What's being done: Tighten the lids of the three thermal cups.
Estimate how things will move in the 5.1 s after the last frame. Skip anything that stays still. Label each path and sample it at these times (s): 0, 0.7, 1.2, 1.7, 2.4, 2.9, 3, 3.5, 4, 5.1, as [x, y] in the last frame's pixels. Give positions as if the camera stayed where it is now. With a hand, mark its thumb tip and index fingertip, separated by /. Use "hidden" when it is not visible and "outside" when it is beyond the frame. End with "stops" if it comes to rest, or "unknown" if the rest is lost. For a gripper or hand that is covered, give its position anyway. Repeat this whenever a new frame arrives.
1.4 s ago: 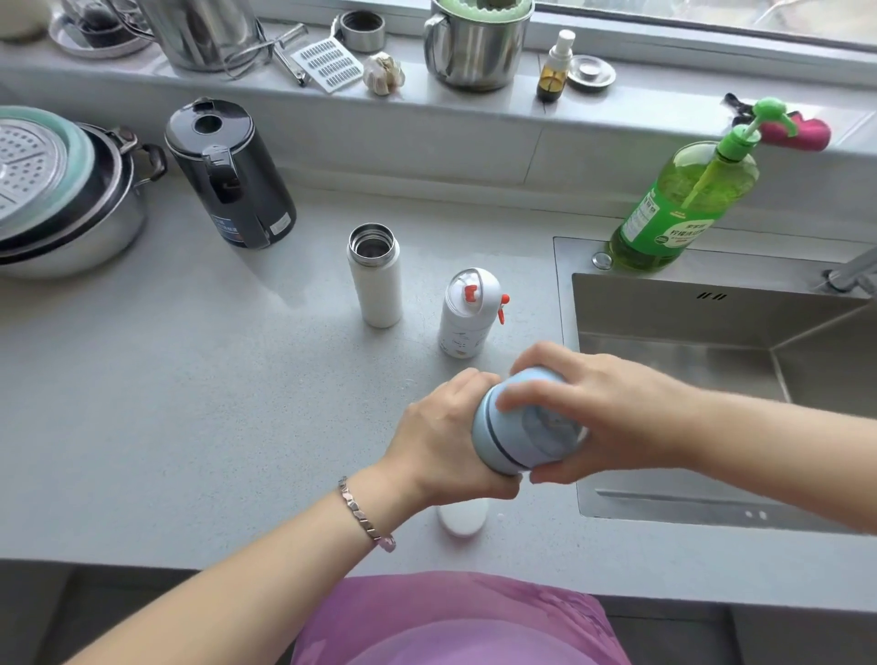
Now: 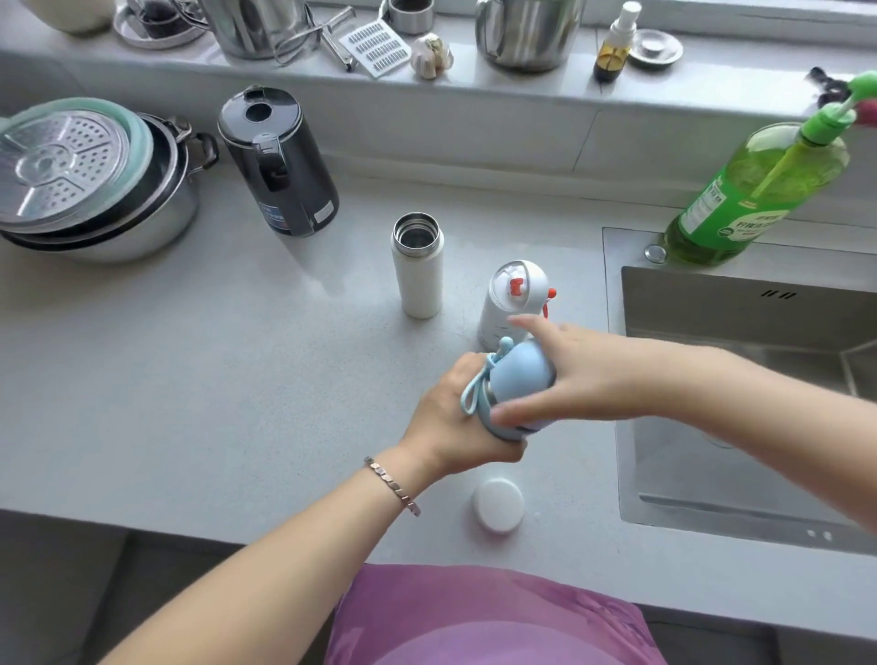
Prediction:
light blue thermal cup with lid: [513, 392] [489, 388] [451, 346] [442, 322] [445, 325] stops
round white lid: [499, 505] [499, 505] [499, 505] [499, 505] [499, 505] [499, 505] [499, 505] [486, 450] [427, 202] [408, 228]
left hand: [523, 442]/[514, 379] [501, 432]/[493, 363] [463, 381]/[455, 320] [467, 365]/[455, 307] [467, 356]/[439, 310] [401, 344]/[384, 297] [397, 338]/[382, 293] [385, 346]/[383, 314] [438, 276]/[417, 229] [434, 277]/[425, 236]
right hand: [493, 414]/[507, 340] [453, 381]/[506, 351] [441, 363]/[437, 303] [413, 320]/[450, 284] [484, 518]/[507, 460] [515, 467]/[522, 432] [495, 505]/[494, 441] [486, 478]/[470, 424] [424, 237]/[414, 184] [405, 258]/[409, 222]

